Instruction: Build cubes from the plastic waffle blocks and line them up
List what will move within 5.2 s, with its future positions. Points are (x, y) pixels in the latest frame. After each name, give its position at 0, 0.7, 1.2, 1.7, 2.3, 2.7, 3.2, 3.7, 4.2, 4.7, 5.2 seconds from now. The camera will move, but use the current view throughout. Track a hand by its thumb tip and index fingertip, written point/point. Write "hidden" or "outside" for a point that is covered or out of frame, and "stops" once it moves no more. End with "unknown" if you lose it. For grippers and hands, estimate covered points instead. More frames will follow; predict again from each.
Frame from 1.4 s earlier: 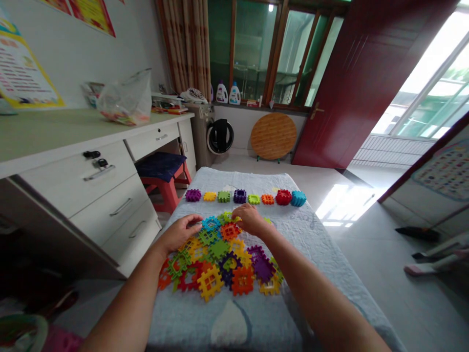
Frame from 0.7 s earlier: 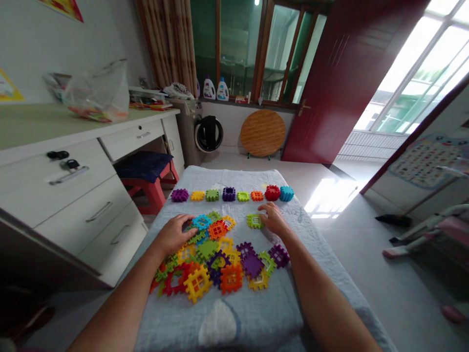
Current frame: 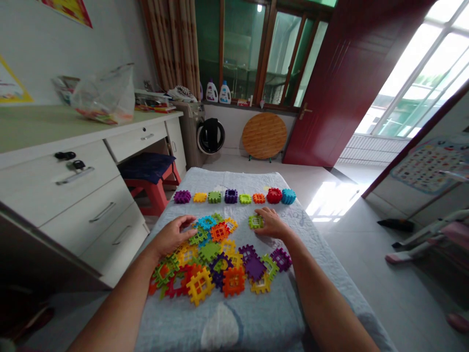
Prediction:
light green waffle tile: (256, 222) (245, 196) stops
light green waffle tile: (256, 224) (243, 196) (241, 196) hidden hidden hidden hidden hidden hidden hidden hidden
blue waffle tile: (207, 223) (207, 223) (207, 223) (207, 219) (259, 223) (259, 224) (259, 224) (259, 224) (259, 224) (260, 223) (267, 214)
blue waffle tile: hidden hidden hidden hidden (207, 229) (204, 231) (204, 219) (269, 221) (267, 218) (261, 222) (268, 212)
green waffle tile: (199, 237) (199, 237) (199, 237) (197, 234) (196, 230) (189, 223) (189, 220) (190, 226) stops
left hand: (200, 230)/(197, 220) (198, 229)/(197, 220) (198, 230)/(198, 220) (197, 230)/(199, 219) (200, 239)/(203, 221) (196, 227)/(194, 214) (194, 224)/(191, 213) (198, 228)/(194, 216) stops
right hand: (254, 231)/(254, 213) (246, 202)/(246, 191) (243, 203)/(240, 188) (213, 219)/(207, 221) (261, 222)/(258, 215) (213, 233)/(208, 224) (211, 219)/(208, 219) (276, 217)/(272, 216) (269, 227)/(265, 214) (259, 232)/(259, 214) (268, 221)/(266, 207)

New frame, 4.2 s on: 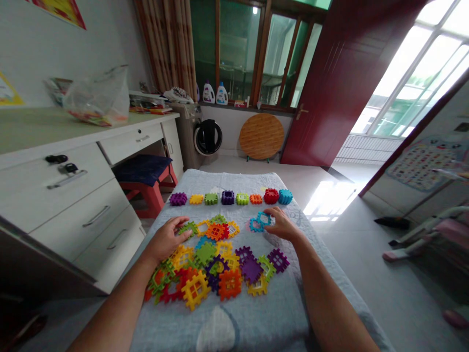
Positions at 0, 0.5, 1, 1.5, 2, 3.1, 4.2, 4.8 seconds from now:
blue waffle tile: (256, 225) (257, 224) (264, 214) (285, 193) stops
blue waffle tile: (264, 219) (257, 222) (264, 212) (285, 192) stops
green waffle tile: (188, 229) (187, 228) (187, 229) (188, 227) (189, 228) (193, 238) stops
red waffle tile: (222, 232) (222, 232) (222, 232) (222, 232) (222, 232) (236, 227) (247, 224) (247, 224)
yellow waffle tile: (232, 229) (232, 229) (232, 229) (232, 229) (232, 229) (243, 230) (263, 224) (266, 226)
right hand: (266, 228)/(262, 215) (256, 233)/(256, 215) (265, 221)/(263, 208) (289, 196)/(285, 187) (288, 197)/(286, 183) (246, 231)/(239, 230) (265, 223)/(261, 214) (267, 224)/(262, 221)

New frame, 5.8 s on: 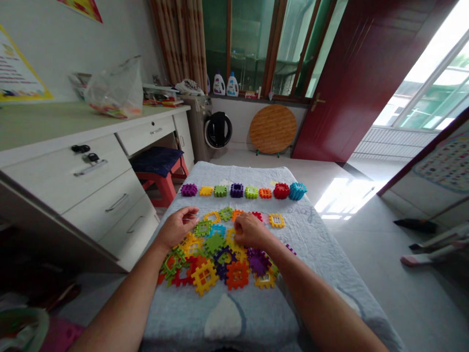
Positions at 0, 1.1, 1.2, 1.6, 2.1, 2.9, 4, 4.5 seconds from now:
yellow waffle tile: (276, 221) (276, 221) (276, 221) (276, 221) (276, 221) (276, 220) (246, 231) (246, 231)
yellow waffle tile: (232, 237) (236, 232) (237, 231) (277, 209) (277, 218) (275, 218) (245, 229) (245, 229)
left hand: (200, 219)/(198, 211) (199, 217)/(198, 211) (199, 217)/(198, 211) (197, 217)/(197, 210) (198, 217)/(198, 210) (197, 215)/(197, 209) (244, 237)/(244, 229) (240, 238)/(243, 230)
right hand: (239, 235)/(238, 232) (241, 237)/(238, 229) (242, 233)/(238, 226) (280, 208)/(278, 205) (276, 221)/(274, 211) (275, 229)/(270, 216) (273, 206)/(270, 204) (273, 207)/(270, 207)

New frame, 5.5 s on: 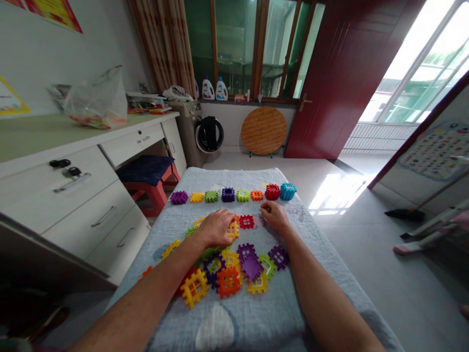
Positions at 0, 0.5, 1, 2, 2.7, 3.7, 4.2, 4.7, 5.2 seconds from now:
yellow waffle tile: (233, 230) (230, 228) (201, 200) hidden (199, 195) stops
yellow waffle tile: (233, 228) (230, 226) (201, 198) hidden (199, 193) (196, 195) stops
solid purple waffle tile: (251, 268) (251, 268) (251, 268) (251, 268) (251, 268) (251, 268) (251, 268) (251, 268) (253, 253)
pile of colorful waffle tiles: (211, 267) (211, 267) (211, 267) (211, 267) (211, 267) (211, 267) (211, 267) (214, 265) (221, 253)
left hand: (232, 239)/(233, 226) (226, 236)/(230, 225) (202, 206)/(203, 195) unknown
right hand: (263, 210)/(261, 210) (263, 211)/(261, 211) (263, 211)/(261, 212) (263, 212)/(261, 212) (263, 212)/(261, 212) (263, 212)/(261, 212) (262, 218)/(259, 214) (272, 278)/(264, 233) (253, 273)/(250, 237)

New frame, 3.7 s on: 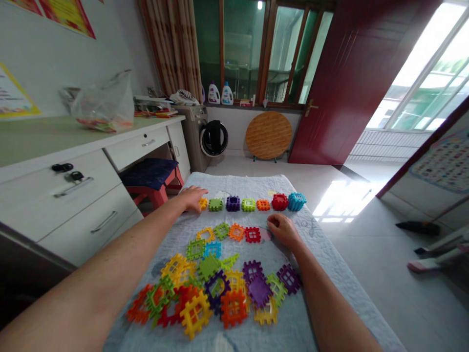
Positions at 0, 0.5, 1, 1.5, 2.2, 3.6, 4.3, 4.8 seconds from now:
solid purple waffle tile: (259, 291) (259, 291) (259, 291) (261, 273) (262, 244) hidden (282, 229) (276, 232)
purple window waffle tile: (253, 272) (253, 272) (253, 272) (254, 263) hidden hidden (275, 236) (275, 236)
pile of colorful waffle tiles: (212, 288) (212, 288) (217, 286) (225, 272) (230, 260) (224, 263) stops
left hand: (198, 211)/(207, 193) (180, 266)/(184, 244) (188, 327)/(187, 264) (216, 291)/(209, 249) (225, 256)/(224, 237) (197, 240)/(195, 235) stops
right hand: (270, 224)/(268, 223) (269, 231)/(266, 225) (282, 305)/(272, 250) (261, 296)/(257, 253) (265, 244)/(262, 243) (254, 252)/(256, 248) (288, 233)/(286, 231) (280, 238)/(280, 221)

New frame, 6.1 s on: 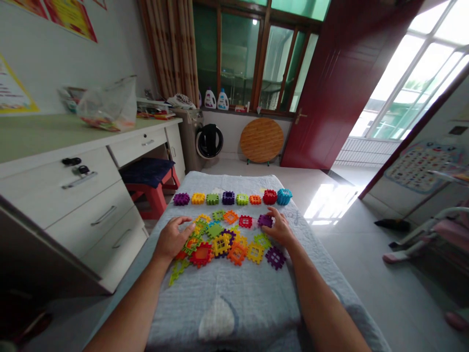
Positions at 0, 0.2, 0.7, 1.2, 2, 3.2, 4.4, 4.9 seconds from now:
solid purple waffle tile: (265, 220) (263, 221) (265, 222) (267, 222) (254, 209) (184, 196) stops
purple window waffle tile: (265, 222) (263, 223) (264, 224) (267, 225) (253, 211) (184, 198) stops
left hand: (193, 224)/(191, 221) (194, 224)/(192, 219) (262, 231)/(265, 218) (261, 230)/(264, 227) (253, 220)/(253, 209) (176, 204)/(186, 191) (192, 203)/(196, 186) (203, 224)/(205, 218)
right hand: (265, 228)/(266, 209) (263, 230)/(264, 210) (279, 215)/(279, 210) (282, 215)/(282, 210) (281, 217)/(281, 212) (279, 218)/(279, 213) (279, 217)/(278, 212) (277, 220)/(274, 215)

